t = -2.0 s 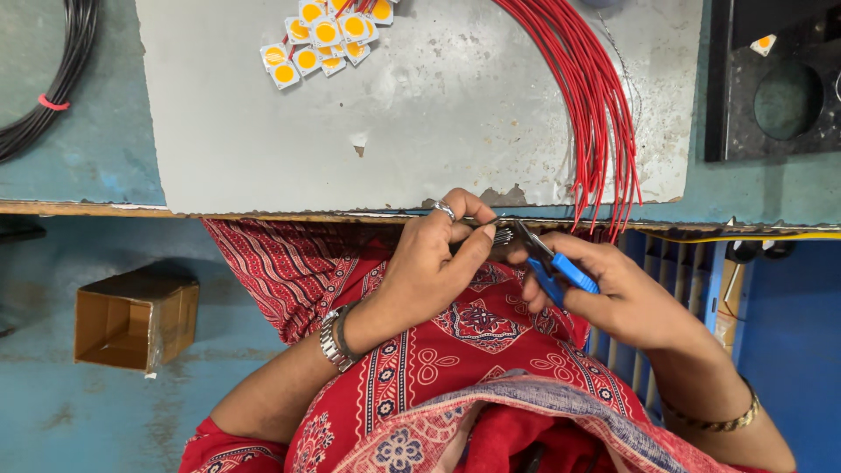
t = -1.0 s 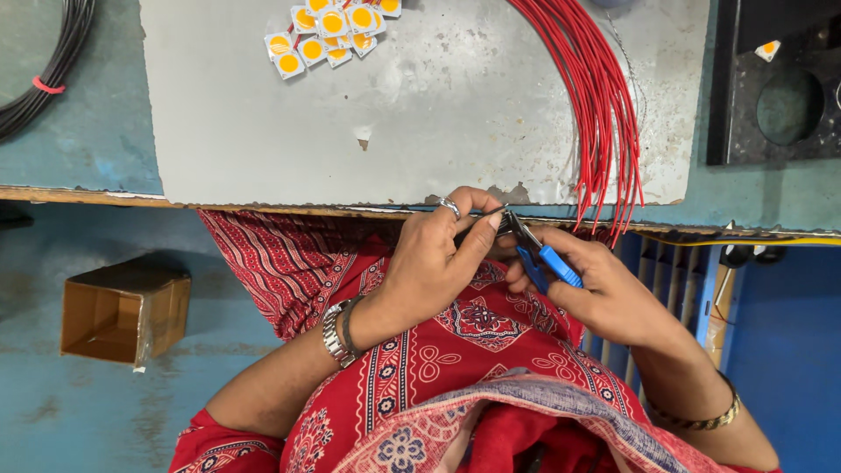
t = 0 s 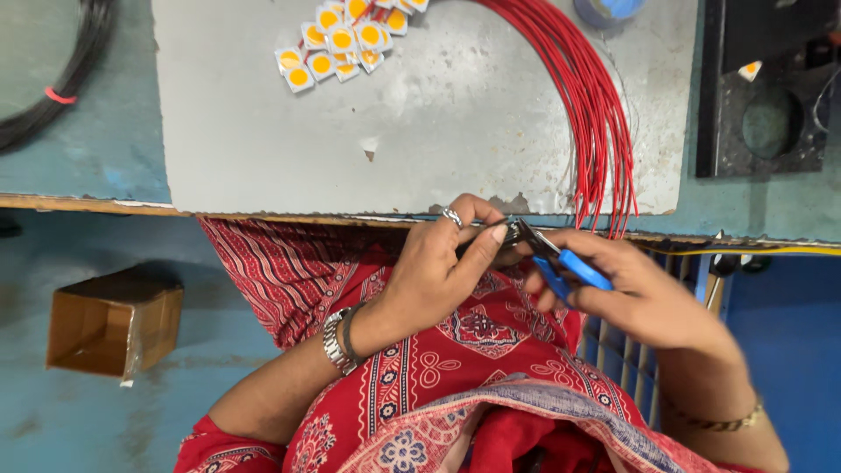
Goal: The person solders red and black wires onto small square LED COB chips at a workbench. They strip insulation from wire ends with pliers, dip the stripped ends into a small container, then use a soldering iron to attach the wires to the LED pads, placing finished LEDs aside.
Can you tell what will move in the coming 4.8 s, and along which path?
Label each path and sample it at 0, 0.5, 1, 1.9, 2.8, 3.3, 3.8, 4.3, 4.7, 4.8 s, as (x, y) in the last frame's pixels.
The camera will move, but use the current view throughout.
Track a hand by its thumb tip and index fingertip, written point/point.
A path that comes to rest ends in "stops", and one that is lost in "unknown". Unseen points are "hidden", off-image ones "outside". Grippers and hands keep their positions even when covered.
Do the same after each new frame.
bundle of black wires with stripped ends: (503, 233) (463, 229) (467, 233) (556, 294) (552, 298) (555, 295) (540, 282) (529, 276) (554, 295) (563, 309)
left hand: (495, 233)/(494, 227) (451, 226)/(456, 234) (455, 241)/(472, 255) (543, 310)/(544, 307) (546, 315)/(526, 319) (540, 311)/(523, 319) (527, 297)/(528, 298) (520, 293)/(521, 294) (535, 309)/(532, 304) (541, 318)/(538, 310)

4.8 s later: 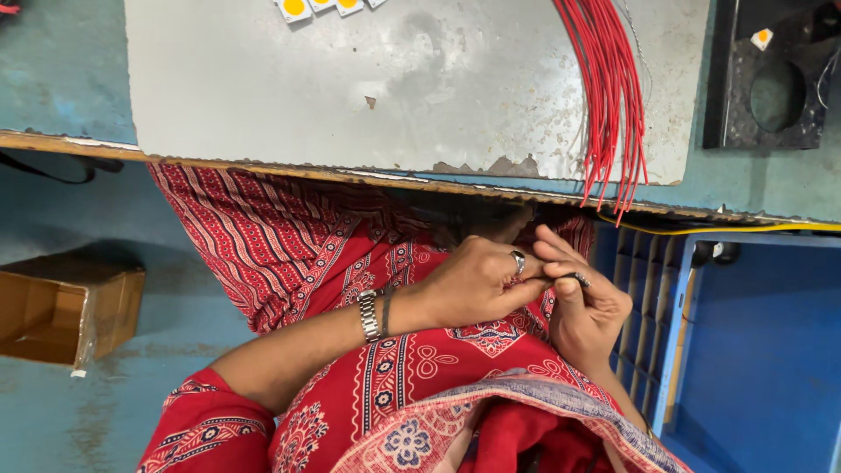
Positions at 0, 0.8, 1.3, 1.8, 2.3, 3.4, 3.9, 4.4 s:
bundle of black wires with stripped ends: (562, 279) (580, 279) (571, 280) (556, 289) (559, 291) (577, 279) (579, 280) (580, 269)
left hand: (540, 288)/(537, 280) (569, 301)/(550, 308) (564, 298)/(547, 309) (557, 303)/(549, 312) (565, 306)/(547, 317) (571, 298)/(539, 302) (577, 296)/(547, 308) (571, 284)/(551, 296)
right hand: (559, 277)/(548, 265) (586, 284)/(602, 255) (578, 281)/(589, 258) (571, 280)/(570, 266) (582, 280)/(586, 261) (600, 280)/(606, 252) (608, 271)/(600, 256) (595, 266)/(592, 239)

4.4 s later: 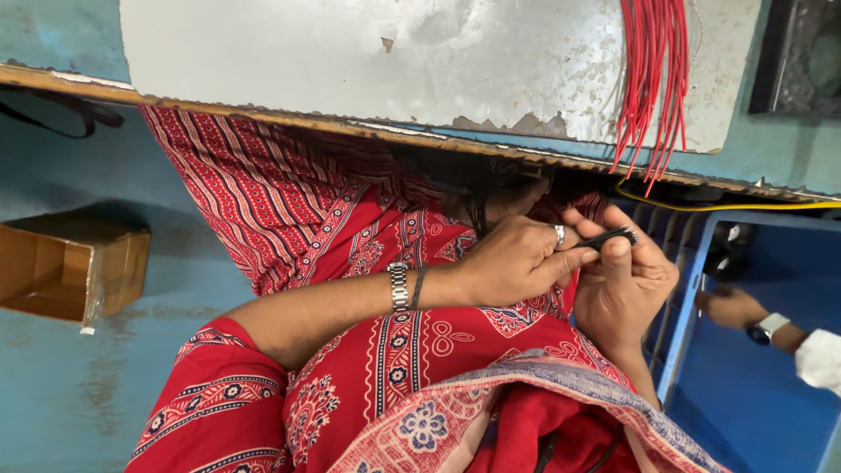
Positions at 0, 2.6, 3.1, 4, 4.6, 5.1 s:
bundle of black wires with stripped ends: (599, 240) (331, 101) (432, 114) (482, 191) stops
small blue cup of flux: hidden outside (552, 155) (531, 163) (518, 168) (510, 172)
left hand: (589, 256)/(566, 268) (330, 126)/(357, 154) (425, 134)/(443, 164) (469, 195)/(453, 237) (475, 191)/(459, 237) (480, 191)/(464, 233)
right hand: (615, 238)/(613, 210) (669, 47)/outside (546, 203)/(605, 72) (527, 182)/(596, 133) (526, 187)/(585, 146) (522, 190)/(595, 155)

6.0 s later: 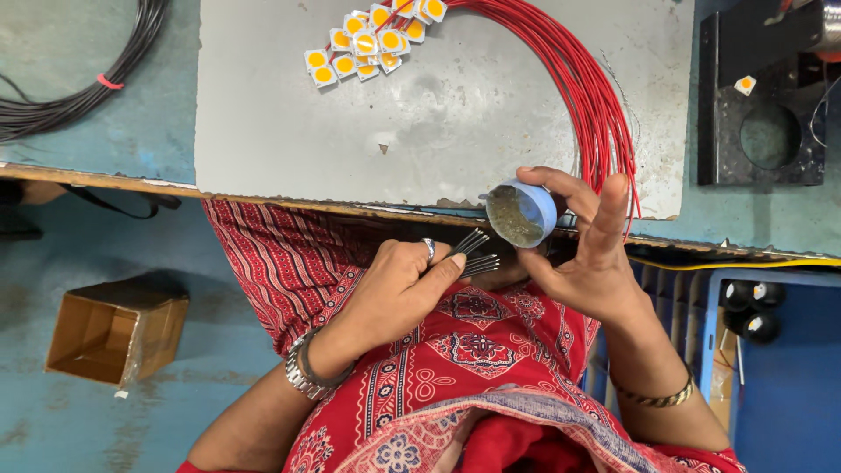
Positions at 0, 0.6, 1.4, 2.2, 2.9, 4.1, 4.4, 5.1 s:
bundle of black wires with stripped ends: (468, 255) (458, 253) (457, 262) (466, 275) (445, 256) stops
small blue cup of flux: (520, 214) (520, 226) (521, 231) (521, 229) (513, 235) stops
left hand: (461, 256)/(436, 284) (449, 260)/(433, 269) (454, 268)/(436, 270) (458, 309)/(452, 278) (437, 265)/(422, 274) (439, 264)/(425, 274) (436, 261)/(423, 271) (432, 266)/(423, 272)
right hand: (521, 239)/(622, 182) (518, 258)/(636, 185) (519, 265)/(648, 189) (513, 267)/(663, 181) (511, 266)/(641, 198) (509, 260)/(630, 213) stops

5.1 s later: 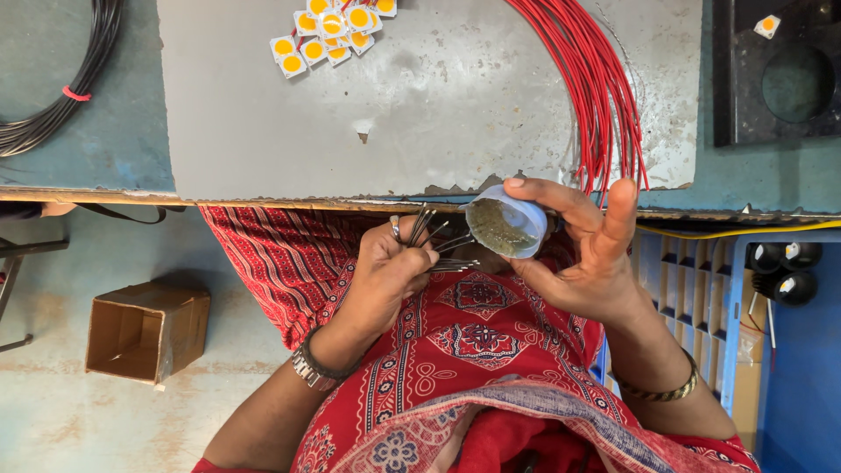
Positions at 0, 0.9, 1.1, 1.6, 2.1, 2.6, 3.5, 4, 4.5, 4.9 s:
bundle of black wires with stripped ends: (439, 243) (464, 276) (457, 272) (432, 248) (432, 246) (432, 248) (437, 246) (437, 245) (441, 249) (436, 244)
small blue cup of flux: (506, 222) (511, 219) (519, 214) (520, 216) (512, 222) (509, 222) (495, 233) (495, 233) (492, 235) (506, 225)
left hand: (430, 254)/(421, 261) (457, 297)/(443, 278) (446, 280)/(428, 276) (427, 249)/(421, 258) (430, 252)/(424, 258) (431, 252)/(413, 268) (438, 253)/(419, 269) (437, 254)/(421, 268) (441, 259)/(428, 267) (436, 252)/(421, 268)
right hand: (506, 249)/(630, 187) (512, 259)/(657, 159) (518, 251)/(667, 165) (517, 251)/(666, 173) (509, 254)/(645, 186) (505, 254)/(642, 187) (494, 262)/(617, 208) (494, 260)/(616, 214) (492, 262)/(610, 216) (505, 253)/(631, 207)

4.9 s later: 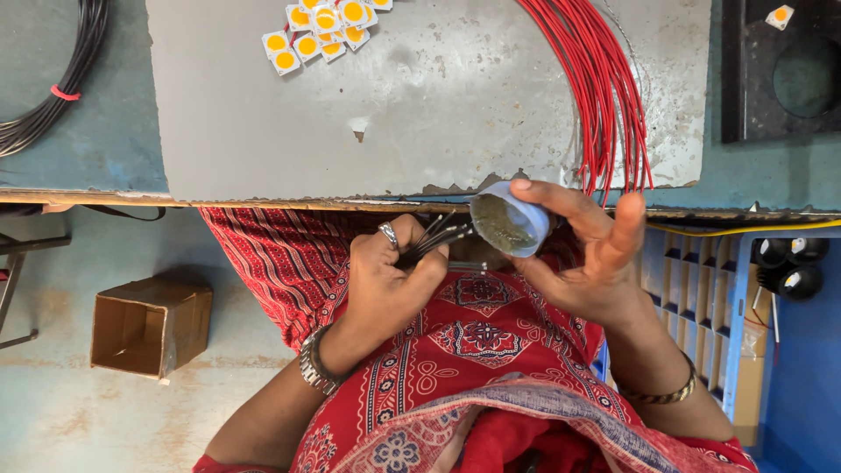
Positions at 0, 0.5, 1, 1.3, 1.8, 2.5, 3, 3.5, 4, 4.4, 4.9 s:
bundle of black wires with stripped ends: (438, 239) (442, 230) (435, 230) (436, 231) (439, 239) (440, 235) (441, 237) (441, 237) (443, 237) (439, 237) (281, 241)
small blue cup of flux: (510, 219) (520, 212) (502, 225) (497, 231) (506, 222) (507, 221) (506, 220) (499, 224) (496, 228) (498, 228) (676, 92)
left hand: (438, 247)/(423, 264) (448, 239)/(416, 266) (441, 244)/(414, 268) (443, 246)/(417, 268) (443, 249)/(410, 272) (445, 248)/(421, 263) (453, 248)/(434, 258) (461, 248)/(437, 252) (461, 250)/(433, 256) (456, 249)/(430, 255) (289, 257)/(289, 253)
right hand: (508, 248)/(641, 199) (515, 241)/(660, 190) (499, 252)/(630, 212) (495, 256)/(612, 231) (508, 242)/(628, 229) (508, 243)/(632, 225) (509, 243)/(633, 223) (502, 249)/(624, 225) (499, 252)/(617, 231) (502, 252)/(619, 231) (653, 136)/(829, 72)

